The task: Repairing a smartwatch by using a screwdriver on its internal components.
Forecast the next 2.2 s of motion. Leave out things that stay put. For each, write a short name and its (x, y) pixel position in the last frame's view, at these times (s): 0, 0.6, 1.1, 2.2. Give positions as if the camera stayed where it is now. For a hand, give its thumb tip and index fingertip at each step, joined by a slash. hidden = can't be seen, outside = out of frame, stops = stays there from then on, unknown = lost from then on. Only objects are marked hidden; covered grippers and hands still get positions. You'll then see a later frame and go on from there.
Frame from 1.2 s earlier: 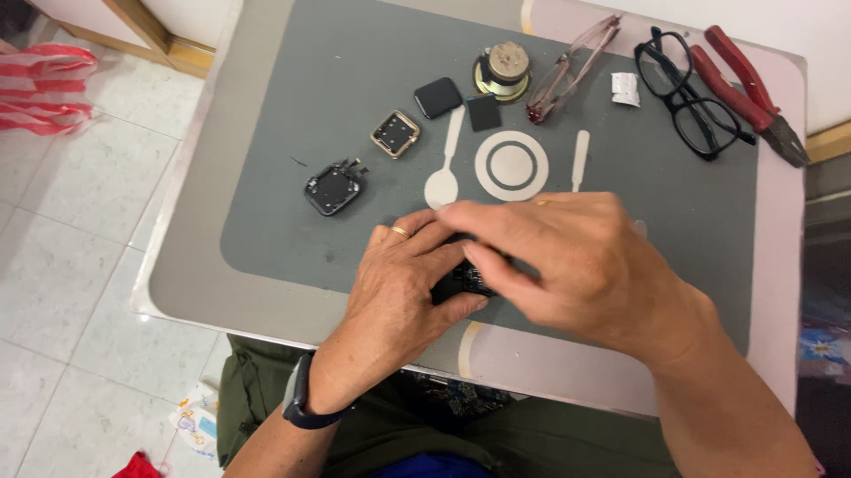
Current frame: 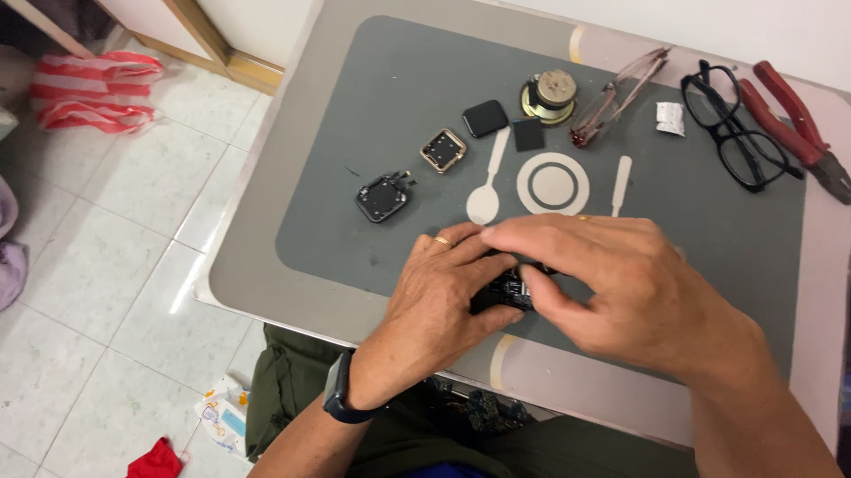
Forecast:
small screwdriver: (547, 268) (558, 262) (559, 256) (556, 265)
left hand: (518, 313)/(508, 282) (519, 314)/(517, 272) (519, 315)/(521, 268) (518, 314)/(518, 278)
right hand: (533, 258)/(493, 237) (519, 259)/(512, 227) (528, 239)/(517, 222) (526, 245)/(507, 231)

